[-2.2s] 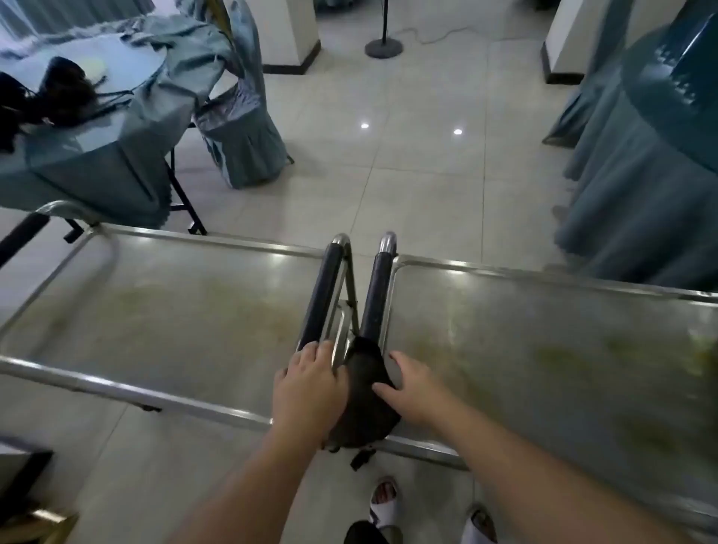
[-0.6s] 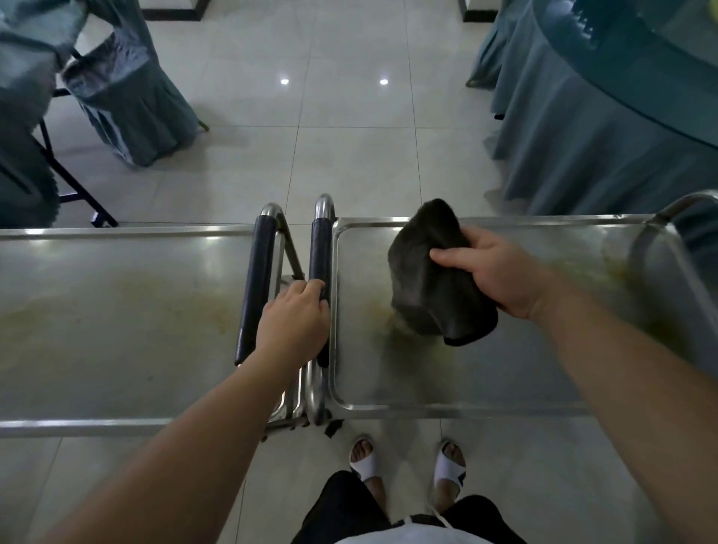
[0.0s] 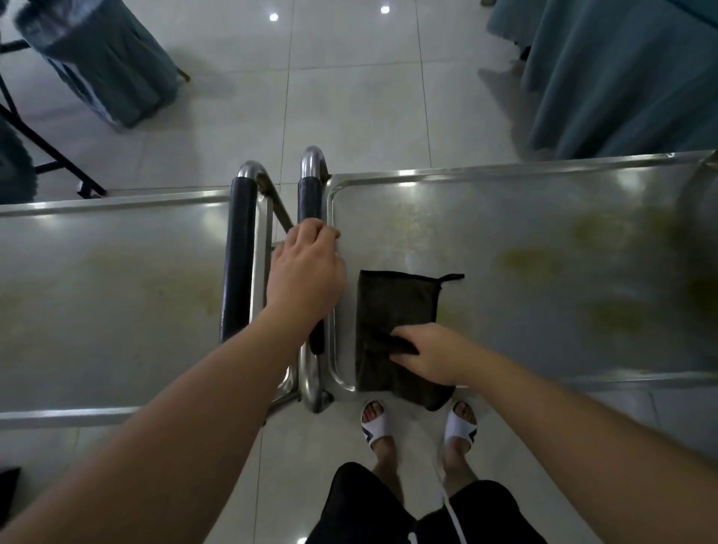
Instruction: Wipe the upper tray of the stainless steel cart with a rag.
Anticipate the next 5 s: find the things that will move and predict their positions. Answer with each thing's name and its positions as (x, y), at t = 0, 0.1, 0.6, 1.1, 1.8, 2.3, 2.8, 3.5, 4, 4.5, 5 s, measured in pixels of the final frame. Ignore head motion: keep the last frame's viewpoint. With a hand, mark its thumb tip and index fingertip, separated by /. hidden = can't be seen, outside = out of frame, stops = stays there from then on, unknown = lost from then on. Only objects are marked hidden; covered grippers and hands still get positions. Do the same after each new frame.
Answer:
dark cleaning rag: (402, 334) (402, 330) (397, 312) (366, 350) (363, 213) (433, 359) (395, 223) (477, 355) (448, 212) (473, 292) (510, 257)
left hand: (336, 254)/(336, 233) (338, 248)/(337, 226) (338, 234)/(320, 201) (338, 232)/(314, 200) (337, 237)/(317, 202) (344, 240)/(321, 204) (341, 239)/(320, 204) (349, 238)/(326, 204) (340, 240)/(319, 205) (341, 240)/(320, 203) (338, 254)/(315, 211)
right hand: (391, 353)/(387, 340) (397, 323)/(398, 309) (368, 316)/(379, 281) (336, 361)/(332, 325) (333, 219)/(337, 196) (414, 373)/(408, 335) (376, 230)/(373, 204) (458, 370)/(454, 331) (425, 217)/(426, 189) (452, 299)/(451, 267) (488, 263)/(484, 235)

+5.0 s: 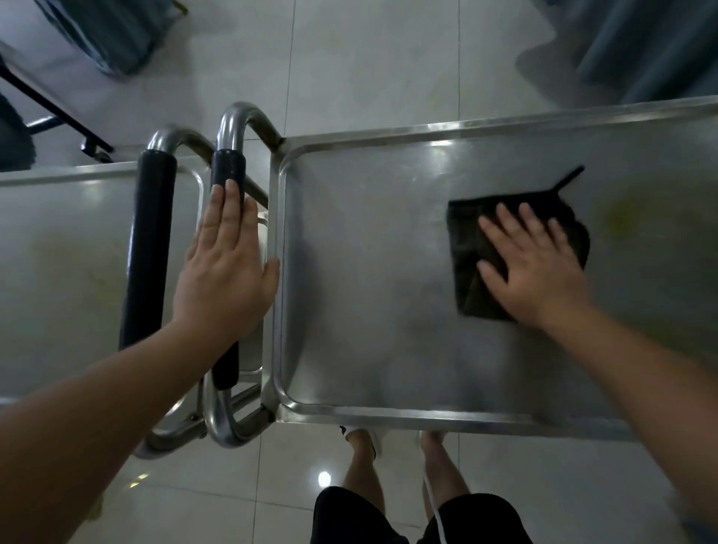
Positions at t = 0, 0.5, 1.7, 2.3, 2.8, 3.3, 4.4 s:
dark cleaning rag: (516, 256) (538, 225) (568, 299) (303, 366) (582, 361) (303, 314) (304, 241)
left hand: (273, 253)/(238, 197) (270, 242)/(235, 191) (275, 243)/(237, 191) (273, 241)/(239, 187) (271, 240)/(248, 191) (264, 234)/(243, 190) (263, 238)/(249, 196)
right hand: (483, 265)/(486, 222) (501, 230)/(511, 192) (533, 303)/(542, 263) (269, 384)/(272, 340) (544, 354)/(567, 318) (250, 334)/(252, 291) (261, 276)/(254, 234)

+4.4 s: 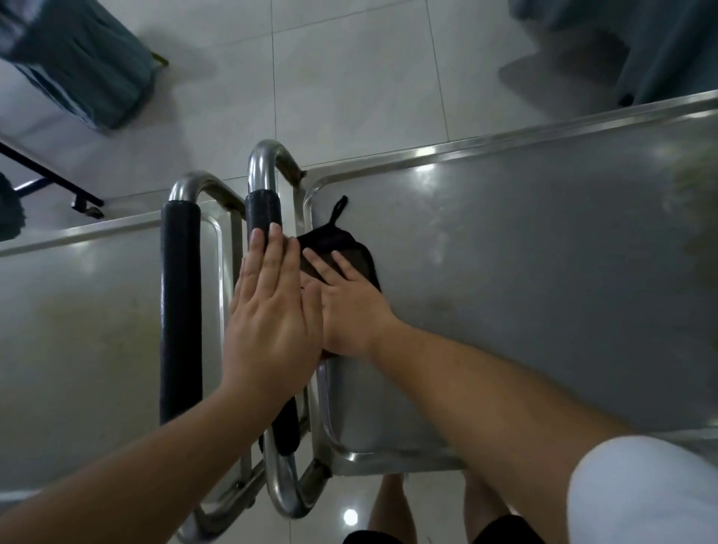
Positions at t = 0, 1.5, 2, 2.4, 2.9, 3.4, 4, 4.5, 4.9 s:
dark cleaning rag: (337, 275) (379, 400) (602, 366) (603, 371) (634, 372) outside (677, 325) outside (653, 226)
left hand: (309, 280)/(285, 236) (311, 277)/(283, 233) (327, 283)/(300, 234) (360, 301)/(349, 251) (565, 310)/(537, 267) (567, 292)/(533, 255) (564, 300)/(528, 259) (561, 299)/(528, 258) (554, 301)/(522, 260)
right hand: (297, 318)/(283, 274) (357, 441)/(346, 386) (567, 390)/(564, 338) (567, 378)/(564, 327) (592, 382)/(591, 329) outside (634, 333)/(639, 280) outside (612, 225)/(639, 184)

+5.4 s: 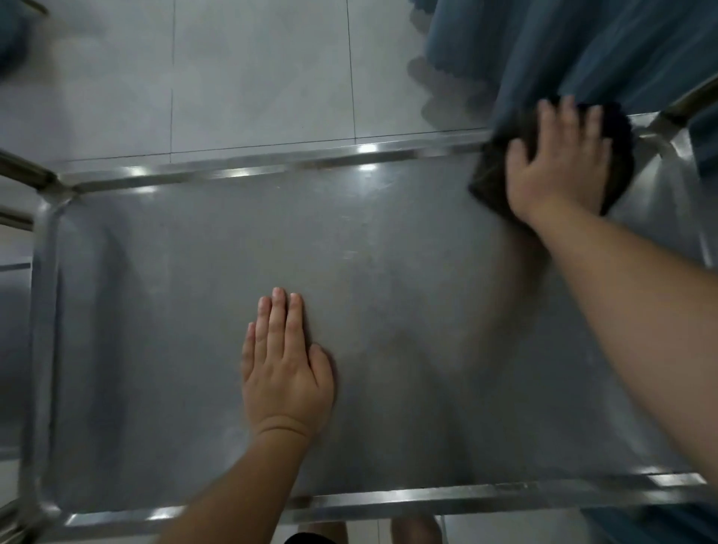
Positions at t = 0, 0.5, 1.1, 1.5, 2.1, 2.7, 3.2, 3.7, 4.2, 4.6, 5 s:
dark cleaning rag: (554, 163) (289, 212) (645, 177) (674, 438) (556, 165) (553, 445) (448, 175) (405, 366) (379, 410) (335, 188) (336, 301)
left hand: (310, 344)/(287, 297) (309, 344)/(284, 297) (311, 346)/(287, 297) (310, 347)/(285, 297) (308, 342)/(283, 293) (313, 348)/(286, 298) (311, 339)/(284, 292) (309, 339)/(283, 290) (211, 375)/(197, 324) (220, 374)/(200, 321) (219, 376)/(201, 322)
right hand: (515, 146)/(544, 106) (256, 236)/(248, 188) (604, 177)/(626, 136) (628, 445)/(663, 396) (514, 157)/(536, 111) (513, 460)/(527, 401) (404, 180)/(427, 131) (363, 378)/(385, 322) (342, 424)/(354, 366) (295, 189)/(311, 141) (292, 320)/(321, 265)

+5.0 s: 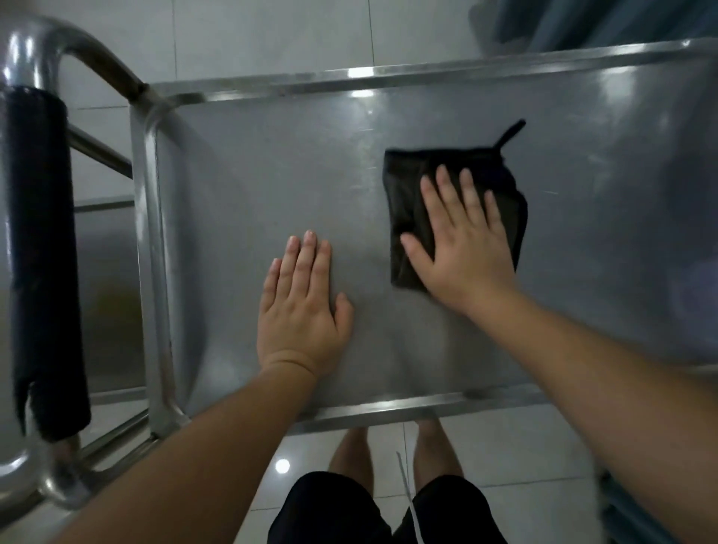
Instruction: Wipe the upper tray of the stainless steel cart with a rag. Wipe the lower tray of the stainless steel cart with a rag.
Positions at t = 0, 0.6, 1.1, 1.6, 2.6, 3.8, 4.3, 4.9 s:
dark cleaning rag: (452, 215) (439, 378) (452, 431) outside outside (266, 351) (278, 342) (387, 311)
left hand: (334, 293)/(313, 241) (346, 288)/(321, 242) (359, 416)/(342, 365) outside outside (235, 383)/(227, 388) (228, 378)/(231, 379) (225, 375)/(227, 386)
right hand: (409, 235)/(431, 183) (418, 422)/(405, 372) (453, 474)/(425, 438) outside outside (283, 356)/(274, 335) (258, 359)/(249, 334) (360, 312)/(378, 286)

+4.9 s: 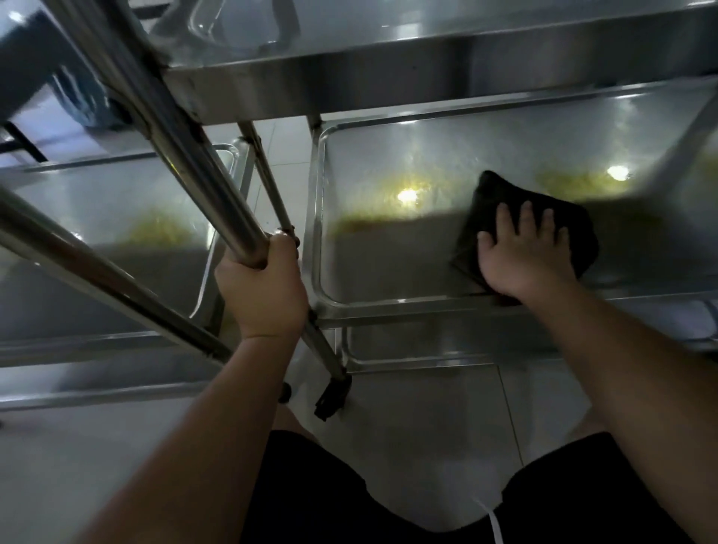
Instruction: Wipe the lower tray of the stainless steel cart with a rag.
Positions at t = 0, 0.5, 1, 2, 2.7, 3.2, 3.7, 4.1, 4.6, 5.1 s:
dark cleaning rag: (525, 233) (347, 229) (378, 206) (469, 268) (650, 253) (599, 268) outside (703, 225) outside outside
left hand: (281, 239)/(281, 262) (282, 244)/(282, 266) (278, 244)/(273, 270) (282, 241)/(265, 258) (524, 251)/(510, 246) (532, 258)/(514, 235) (573, 252)/(546, 222) (581, 256)/(547, 225) stops
right hand: (484, 229)/(504, 206) (311, 236)/(309, 209) (341, 207)/(354, 182) (436, 281)/(432, 245) (616, 244)/(605, 211) (568, 268)/(550, 234) outside (663, 213)/(668, 184) outside outside

